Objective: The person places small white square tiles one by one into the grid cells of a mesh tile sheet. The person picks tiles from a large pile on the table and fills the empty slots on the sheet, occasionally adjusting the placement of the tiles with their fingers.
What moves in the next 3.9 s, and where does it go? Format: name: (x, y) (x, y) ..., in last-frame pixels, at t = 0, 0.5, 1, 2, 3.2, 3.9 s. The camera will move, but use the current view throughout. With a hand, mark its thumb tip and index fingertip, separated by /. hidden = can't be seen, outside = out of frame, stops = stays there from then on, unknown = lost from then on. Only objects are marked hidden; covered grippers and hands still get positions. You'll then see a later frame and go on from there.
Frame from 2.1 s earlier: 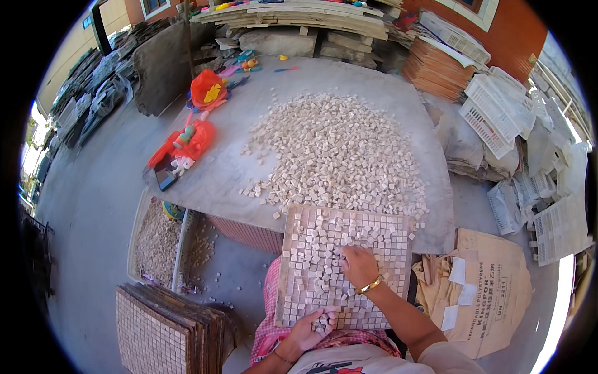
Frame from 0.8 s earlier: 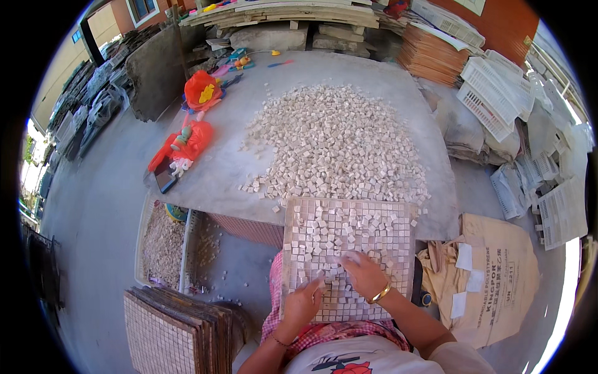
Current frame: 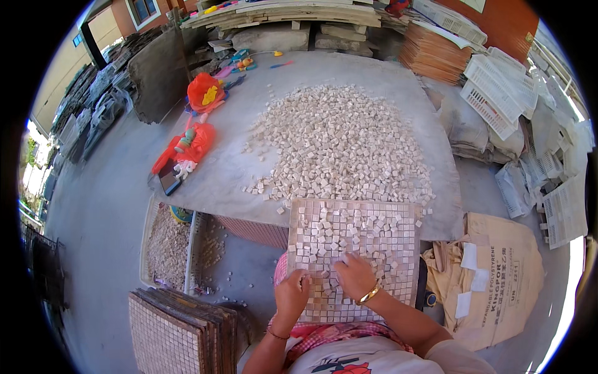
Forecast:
handful of small white tiles: (303, 282) (300, 292) (303, 294) (323, 311) (329, 312) (336, 308)
left hand: (307, 277)/(306, 273) (310, 285)/(311, 285) (312, 288)/(315, 290) (320, 295)/(329, 300) (328, 300)/(334, 303) (331, 297)/(341, 298)
right hand: (340, 272)/(339, 268) (329, 273)/(328, 268) (325, 273)/(322, 266) (333, 290)/(333, 281) (342, 258)/(342, 247) (344, 263)/(349, 258)

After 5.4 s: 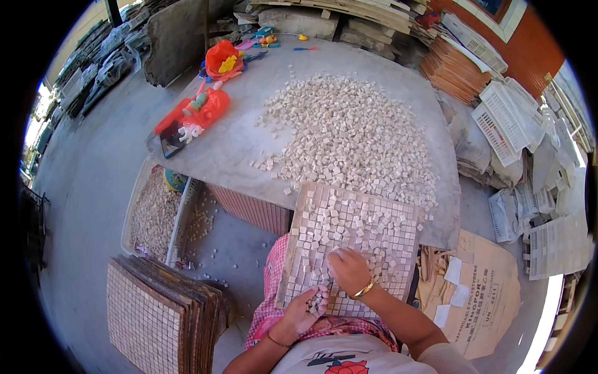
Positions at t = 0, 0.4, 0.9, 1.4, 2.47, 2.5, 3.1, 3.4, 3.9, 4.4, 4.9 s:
handful of small white tiles: (316, 302) (314, 302) (314, 302) (314, 304) (320, 308) (321, 308) (321, 310) (323, 310) (323, 313) (319, 312) (319, 310)
left hand: (315, 288)/(324, 290) (313, 288)/(322, 291) (312, 289)/(321, 291) (312, 290)/(323, 291) (320, 294)/(331, 296) (321, 294)/(332, 295) (322, 296)/(332, 300) (323, 296)/(333, 299) (324, 298)/(333, 301) (319, 299)/(328, 301) (316, 298)/(328, 298)
right hand: (332, 265)/(333, 261) (329, 268)/(331, 258) (330, 265)/(332, 264) (354, 254)/(352, 250) (351, 261)/(352, 257) (351, 263)/(352, 258) (359, 271)/(354, 263) (349, 266)/(351, 260) (352, 283)/(355, 275) (348, 268)/(353, 259) (344, 288)/(345, 282)

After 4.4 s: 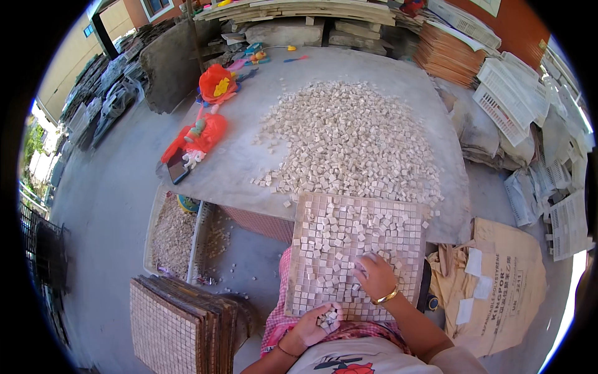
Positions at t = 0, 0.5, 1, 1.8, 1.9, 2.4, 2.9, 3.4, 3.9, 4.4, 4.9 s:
square grid tile tray: (358, 257) (358, 257) (358, 257) (358, 257) (358, 257) (358, 257) (357, 258) (355, 255) (366, 204) (360, 152) (354, 151)
left hand: (327, 305)/(337, 306) (324, 304)/(337, 304) (319, 300)/(331, 297) (313, 277)/(296, 250) (332, 278)/(321, 251) (327, 260)/(330, 252) (282, 272)/(281, 265) (283, 263)/(288, 256) (287, 213)/(293, 208) (283, 196)/(283, 189) (261, 226)/(262, 223)
right hand: (354, 273)/(358, 264) (352, 293)/(352, 287) (341, 312)/(341, 301) (403, 289)/(404, 284) (404, 289)/(406, 285) (407, 285)/(409, 282) (418, 282)/(422, 275) (418, 269)/(418, 264) (434, 208)/(431, 207) (425, 174)/(423, 168) (424, 183)/(429, 166)

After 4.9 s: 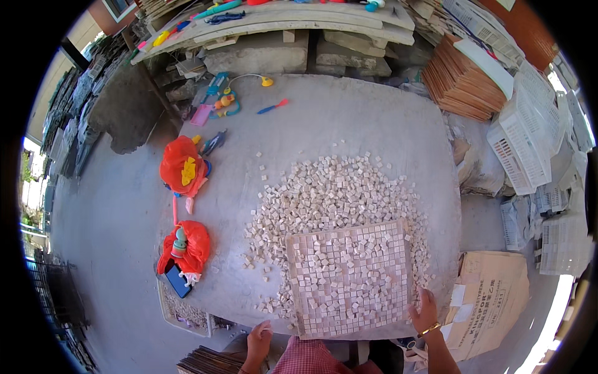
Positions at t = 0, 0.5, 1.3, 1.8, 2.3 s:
left hand: (269, 331)/(269, 324) outside (288, 335)/(292, 334) outside outside
right hand: (409, 306)/(418, 287) (422, 318)/(422, 299) (440, 350)/(442, 343) (436, 307)/(441, 297) (285, 332)/(291, 332)

